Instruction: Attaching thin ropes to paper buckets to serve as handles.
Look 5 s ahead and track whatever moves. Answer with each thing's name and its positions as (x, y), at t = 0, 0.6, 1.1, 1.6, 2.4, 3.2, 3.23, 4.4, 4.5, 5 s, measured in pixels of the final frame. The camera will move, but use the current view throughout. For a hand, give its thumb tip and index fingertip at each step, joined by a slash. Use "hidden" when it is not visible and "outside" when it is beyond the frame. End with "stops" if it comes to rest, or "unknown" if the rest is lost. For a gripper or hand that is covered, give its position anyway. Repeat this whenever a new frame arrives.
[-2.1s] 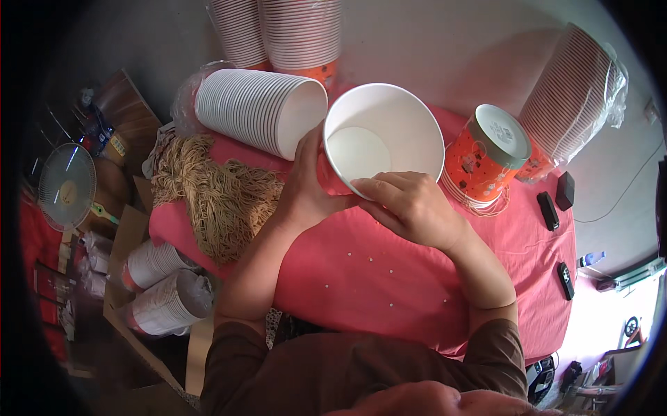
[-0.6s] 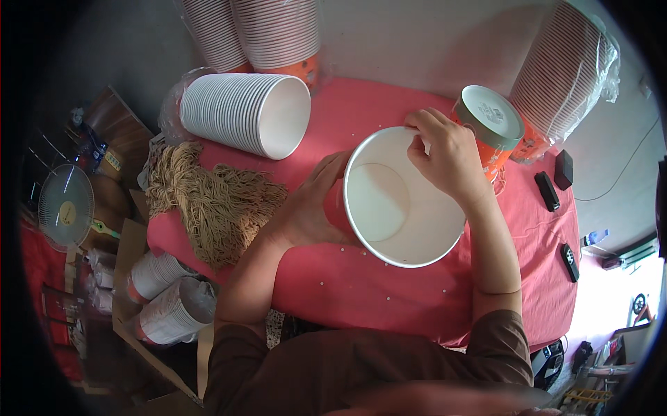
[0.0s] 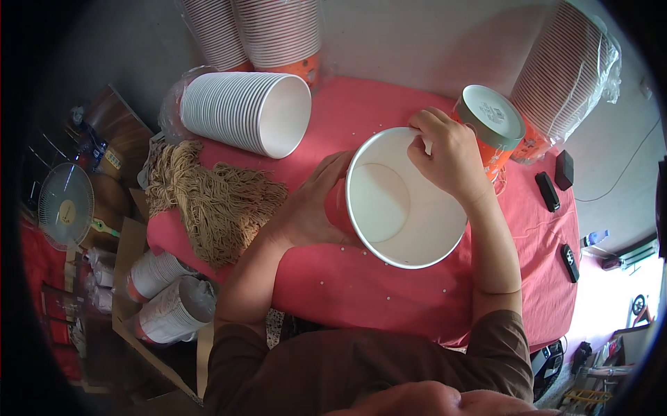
orange paper bucket with white interior: (399, 199) (396, 195) (390, 176) (372, 157) (369, 158) (370, 153) (369, 152) (356, 144) stops
left hand: (364, 243)/(362, 149) (363, 243)/(355, 146) (358, 207)/(341, 136) (349, 209)/(315, 122) (308, 160)/(296, 116) (224, 200)/(221, 196) (224, 199)/(221, 195) (309, 204)/(299, 196) (316, 206)/(306, 197) (309, 214)/(295, 206)
right hand: (421, 138)/(417, 131) (427, 139)/(432, 137) (429, 126)/(439, 121) (446, 117)/(446, 103) (371, 188)/(371, 183) (365, 186)/(377, 185) (365, 186)/(377, 185) (358, 201)/(355, 176) (356, 209)/(354, 185) (350, 226)/(348, 213)

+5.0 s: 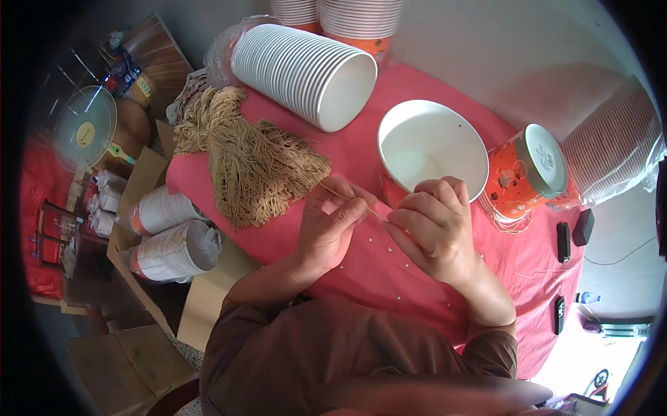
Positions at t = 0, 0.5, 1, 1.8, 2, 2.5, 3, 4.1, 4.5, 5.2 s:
thin tan rope: (352, 201) (368, 202) (365, 194) (358, 170) (359, 169) (392, 175) (462, 173) (429, 189) (425, 189) (422, 176)
left hand: (356, 207)/(345, 194) (388, 249)/(390, 234) (382, 196)/(377, 194) (396, 188)/(390, 188) (397, 187)/(391, 185) (362, 183)/(357, 174) (334, 181)/(335, 173) (365, 178)/(375, 169) (375, 157)/(383, 157) (407, 162)/(408, 155)
right hand: (392, 228)/(396, 217) (411, 232)/(412, 225) (420, 195)/(425, 192) (424, 174)/(420, 169) (416, 176)/(409, 173) (480, 169)/(476, 165) (614, 170)/(611, 161) (459, 179)/(461, 173) (444, 199)/(444, 195) (442, 178)/(444, 176)

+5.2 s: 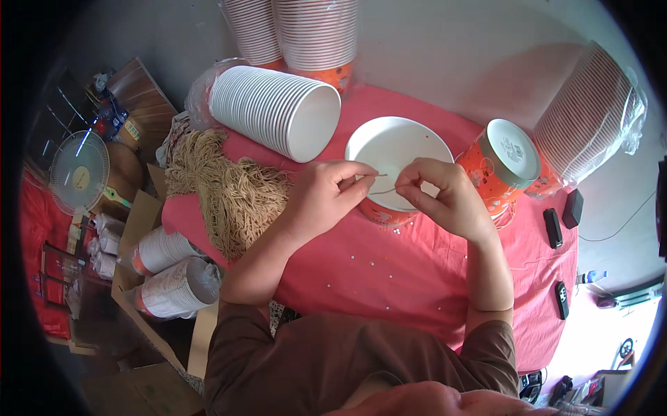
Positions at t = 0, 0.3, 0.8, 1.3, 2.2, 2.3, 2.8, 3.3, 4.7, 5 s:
thin tan rope: (386, 191) (388, 185) (380, 183) (384, 187) (378, 190) (379, 190) (378, 193) (380, 194) (372, 186) (375, 183)
left hand: (370, 181)/(371, 174) (378, 192)/(380, 190) (368, 185)/(376, 188) (363, 186)/(369, 184) (374, 192)/(378, 187) (375, 193)/(377, 188) (369, 194)/(369, 187) (373, 194)/(372, 186) (359, 179)/(368, 181) (367, 187)/(372, 183)
right hand: (403, 190)/(405, 188) (393, 169)/(394, 164) (389, 187)/(390, 175) (404, 173)/(409, 170) (382, 188)/(386, 183) (383, 188)/(387, 184) (384, 188)/(387, 190) (383, 188)/(386, 197) (378, 191)/(378, 180) (382, 188)/(382, 179)

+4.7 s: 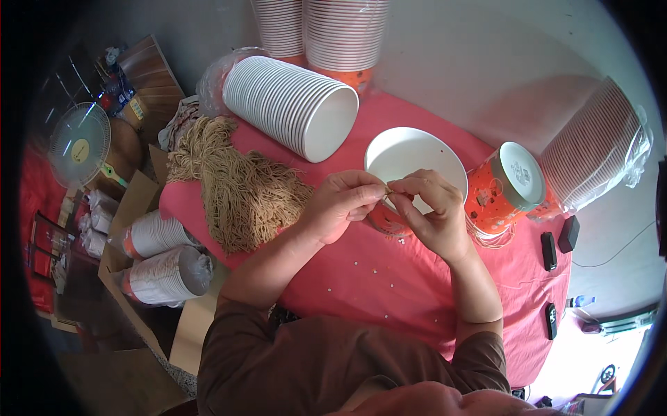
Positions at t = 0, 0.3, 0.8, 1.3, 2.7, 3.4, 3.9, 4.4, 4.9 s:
orange paper bucket with white interior: (412, 177) (412, 177) (412, 177) (412, 177) (412, 177) (412, 177) (414, 175) (411, 191) (411, 191)
thin tan rope: (388, 194) (392, 192) (396, 186) (402, 184) (438, 175) (440, 178) (444, 181) (432, 197) (438, 177)
left hand: (375, 187)/(384, 189) (383, 195)/(388, 192) (376, 186)/(379, 184) (376, 186)/(378, 181) (368, 199)/(370, 191) (369, 202)/(370, 195) (385, 214)/(387, 199) (360, 189)/(369, 180) (374, 209)/(377, 208)
right hand: (394, 201)/(396, 189) (398, 198)/(400, 189) (408, 193)/(410, 185) (415, 194)/(415, 181) (463, 171)/(468, 166) (462, 174)/(469, 169) (464, 183)/(466, 174) (453, 210)/(450, 201) (469, 176)/(471, 172)

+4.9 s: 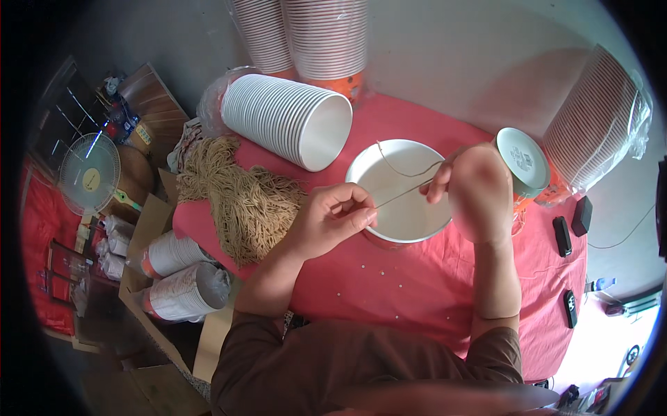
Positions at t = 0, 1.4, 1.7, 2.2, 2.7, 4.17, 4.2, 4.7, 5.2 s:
orange paper bucket with white interior: (398, 193) (398, 193) (398, 193) (398, 193) (398, 193) (429, 168) stops
thin tan rope: (427, 174) (381, 204) (377, 194) (378, 194) (388, 195) (422, 175) stops
left hand: (370, 212)/(373, 211) (373, 207)/(375, 186) (365, 201)/(381, 212) (376, 215)/(376, 214) (398, 258)/(401, 234) (377, 223)/(382, 215) (377, 223)/(382, 215) (378, 224)/(384, 215) (375, 219)/(380, 211)
right hand: (457, 169)/(458, 164) (395, 211)/(391, 207) (394, 215)/(391, 210) (396, 212)/(392, 209) (430, 205)/(429, 199) (422, 225)/(429, 221) (422, 226)/(429, 221) (422, 231)/(429, 224) (417, 227)/(422, 224)

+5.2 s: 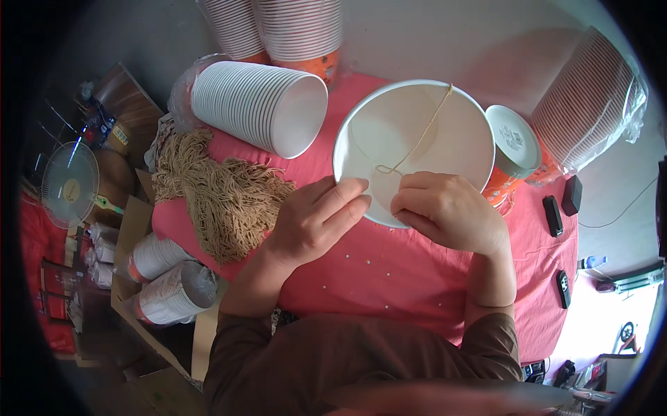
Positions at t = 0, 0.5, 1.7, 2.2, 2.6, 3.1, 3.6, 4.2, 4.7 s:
orange paper bucket with white interior: (413, 152) (399, 153) (398, 159) stops
thin tan rope: (404, 159) (393, 152) (382, 181) (382, 173) (383, 176) (385, 168) (378, 172) (383, 179) (381, 179)
left hand: (356, 208)/(361, 199) (345, 187)/(355, 172) (300, 147)/(306, 141) (374, 167)/(375, 148) (370, 161)/(371, 159) (374, 179)/(375, 178) stops
right hand: (403, 215)/(408, 211) (388, 214)/(382, 198) (406, 171)/(407, 158) (395, 174)/(395, 165) (406, 169)/(402, 160) (403, 155)/(400, 141) (392, 175)/(392, 169) (394, 175)/(394, 170) (387, 176)/(389, 171)

